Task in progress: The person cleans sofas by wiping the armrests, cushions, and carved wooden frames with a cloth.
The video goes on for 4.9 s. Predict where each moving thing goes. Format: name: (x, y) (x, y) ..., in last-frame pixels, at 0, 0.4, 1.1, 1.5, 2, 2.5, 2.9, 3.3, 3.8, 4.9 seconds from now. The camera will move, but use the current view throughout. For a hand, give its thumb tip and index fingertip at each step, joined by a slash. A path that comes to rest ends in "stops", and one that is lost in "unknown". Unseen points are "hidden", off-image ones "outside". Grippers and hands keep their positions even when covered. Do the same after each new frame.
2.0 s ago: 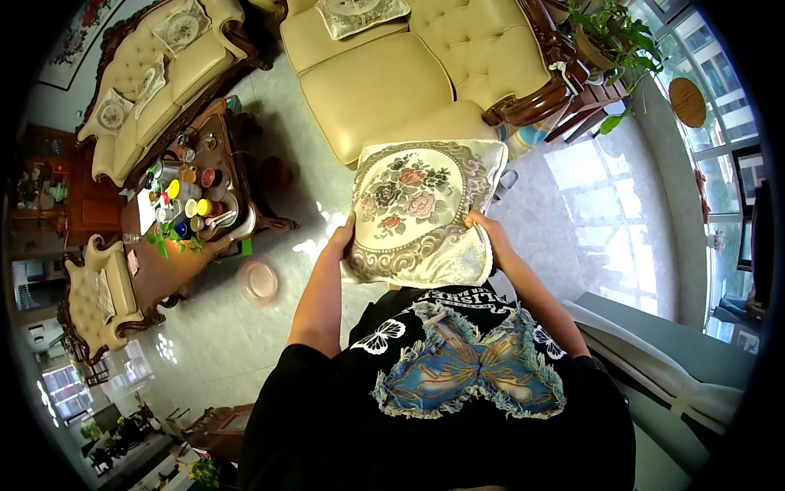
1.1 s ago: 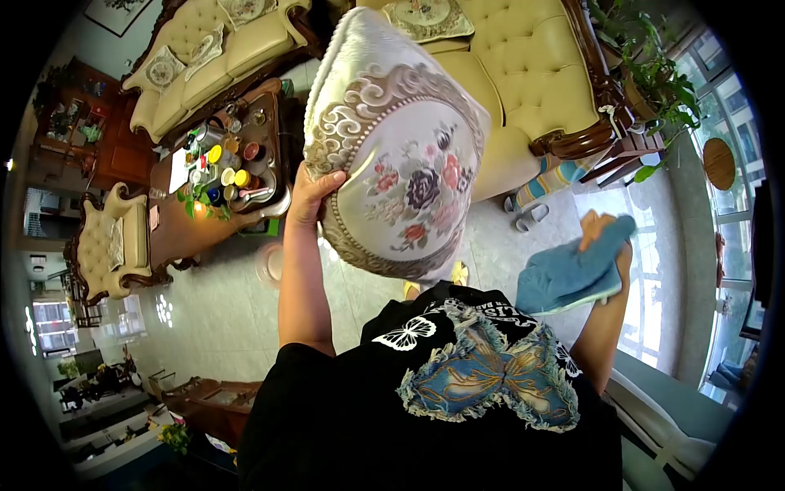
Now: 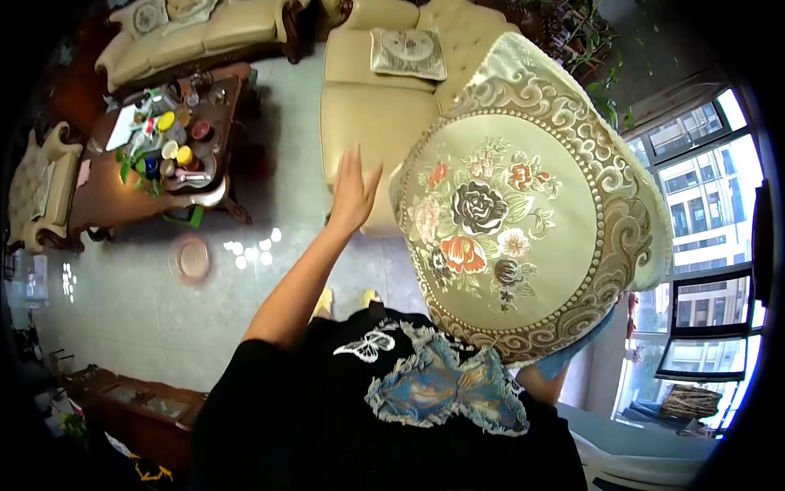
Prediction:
floral embroidered cushion: (527, 215) (512, 223) (526, 217) (369, 233) (340, 176) (288, 77) (293, 28) (314, 1) outside outside
blue cleaning cloth: (567, 352) (562, 359) (559, 353) (473, 305) (453, 222) (417, 200) (367, 147) (357, 141) (386, 112) (398, 80)
left hand: (377, 176)/(361, 149) (406, 176)/(398, 167) (368, 248)/(357, 217) (324, 254)/(321, 193) (297, 203)/(292, 179) (259, 88)/(253, 84) (264, 31)/(260, 29) (287, 11)/(283, 7) outside outside
right hand: (561, 284)/(568, 246) (593, 290)/(587, 253) (595, 288)/(577, 253) (425, 287)/(411, 259) (451, 181)/(453, 176) (450, 179)/(432, 185) (373, 144)/(369, 148) (367, 141)/(368, 144) (399, 114)/(396, 117) (405, 81)/(405, 90)

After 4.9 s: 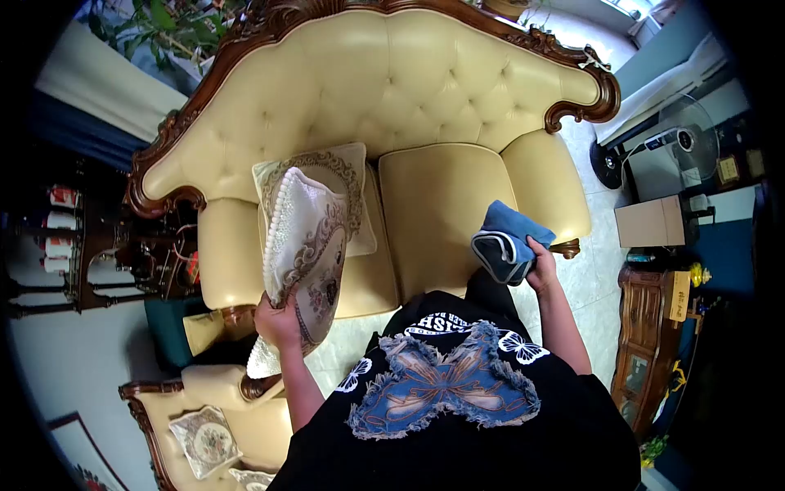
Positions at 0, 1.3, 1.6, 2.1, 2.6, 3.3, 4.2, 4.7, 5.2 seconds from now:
floral embroidered cushion: (303, 264) (395, 175) (436, 142) (440, 134) stops
blue cleaning cloth: (508, 242) (520, 12) (501, 17) (502, 16) (501, 19) (509, 36) (570, 58) (580, 68) (561, 101)
left hand: (295, 286)/(277, 287) (381, 194)/(370, 181) (418, 136)/(419, 129) (389, 42)/(384, 36) (384, 22)/(383, 16) stops
right hand: (530, 237)/(524, 232) (523, 16)/(523, 11) (488, 22)/(494, 11) (481, 10)/(488, 5) (493, 21)/(497, 10) (506, 50)/(502, 39) (565, 65)/(562, 59) (571, 76)/(569, 62) (564, 94)/(567, 101)

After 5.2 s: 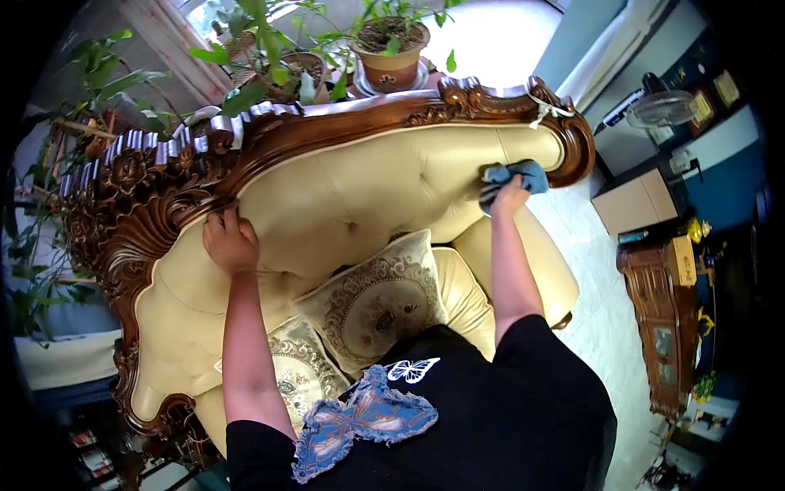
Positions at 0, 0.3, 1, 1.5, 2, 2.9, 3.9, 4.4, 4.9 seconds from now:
blue cleaning cloth: (513, 183) (458, 150) (453, 90) (360, 105) (270, 179) (278, 182) (499, 142) (350, 185) (482, 182)
left hand: (237, 221)/(230, 202) (238, 222)/(231, 203) (239, 224)/(232, 205) (239, 226)/(232, 206) (240, 226)/(228, 209) (228, 228)/(215, 215) (231, 229)/(223, 210) (231, 228)/(223, 216) (231, 227)/(225, 208)
right hand: (516, 173)/(521, 177) (441, 159)/(448, 143) (438, 98)/(436, 74) (361, 132)/(357, 110) (263, 208)/(250, 195) (283, 215)/(257, 200) (486, 164)/(473, 142) (329, 214)/(329, 191) (461, 200)/(461, 185)

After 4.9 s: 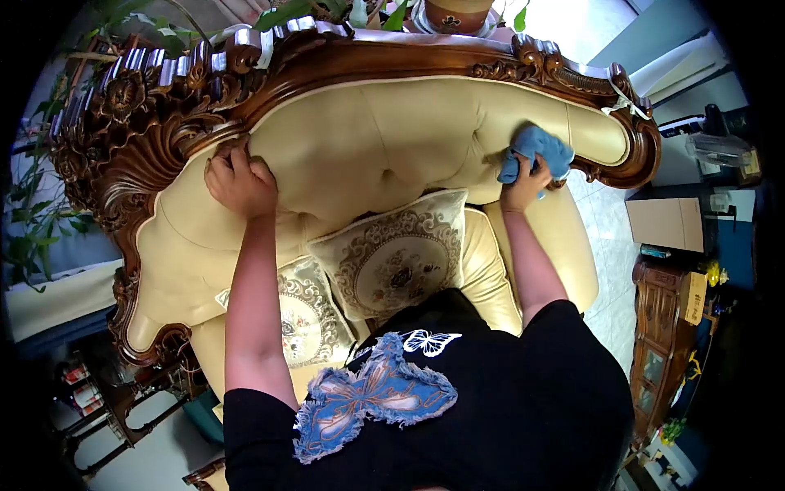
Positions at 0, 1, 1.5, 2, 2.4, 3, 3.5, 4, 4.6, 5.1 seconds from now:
blue cleaning cloth: (536, 155) (307, 129) (373, 140) (301, 163) (284, 166) (264, 137) (330, 36) (215, 79) (106, 45) (240, 127)
left hand: (248, 158)/(243, 135) (242, 161)/(232, 145) (240, 171)/(229, 156) (348, 242)/(325, 206) (320, 208)/(303, 154) (249, 161)/(224, 132) (357, 39)/(356, 29) (242, 82)/(258, 57) (82, 72)/(78, 44) (186, 138)/(199, 98)
right hand: (509, 168)/(513, 152) (288, 172)/(267, 143) (348, 165)/(337, 125) (288, 159)/(302, 115) (337, 113)/(323, 100) (464, 93)/(466, 82) (465, 97)/(468, 86) stops

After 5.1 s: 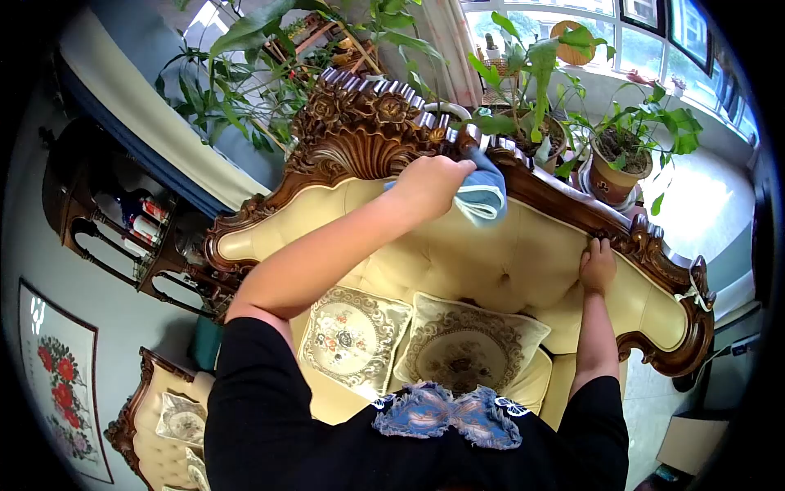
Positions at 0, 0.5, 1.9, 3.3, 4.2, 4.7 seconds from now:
blue cleaning cloth: (476, 190) (377, 91) (307, 91) (283, 163) (484, 218) (406, 207)
left hand: (445, 172)/(464, 157) (387, 96)/(403, 84) (293, 123)/(297, 98) (282, 184)/(281, 175) (502, 238)/(512, 217) (411, 230)/(425, 202)

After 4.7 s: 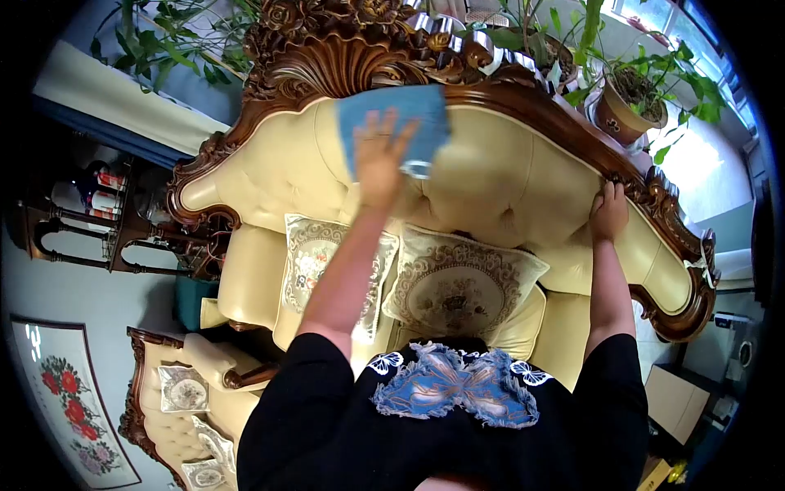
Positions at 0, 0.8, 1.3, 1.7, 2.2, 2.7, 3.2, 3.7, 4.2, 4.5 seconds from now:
blue cleaning cloth: (392, 130) (427, 154) (293, 164) (360, 205) (438, 216) (521, 195) (558, 170) (402, 109) (584, 165) (472, 124)
left hand: (399, 157)/(417, 124) (422, 174)/(448, 162) (321, 178)/(295, 164) (381, 215)/(374, 212) (434, 228)/(435, 211) (520, 211)/(525, 199) (554, 188)/(569, 185) (406, 137)/(408, 101) (586, 179)/(594, 176) (457, 138)/(487, 125)

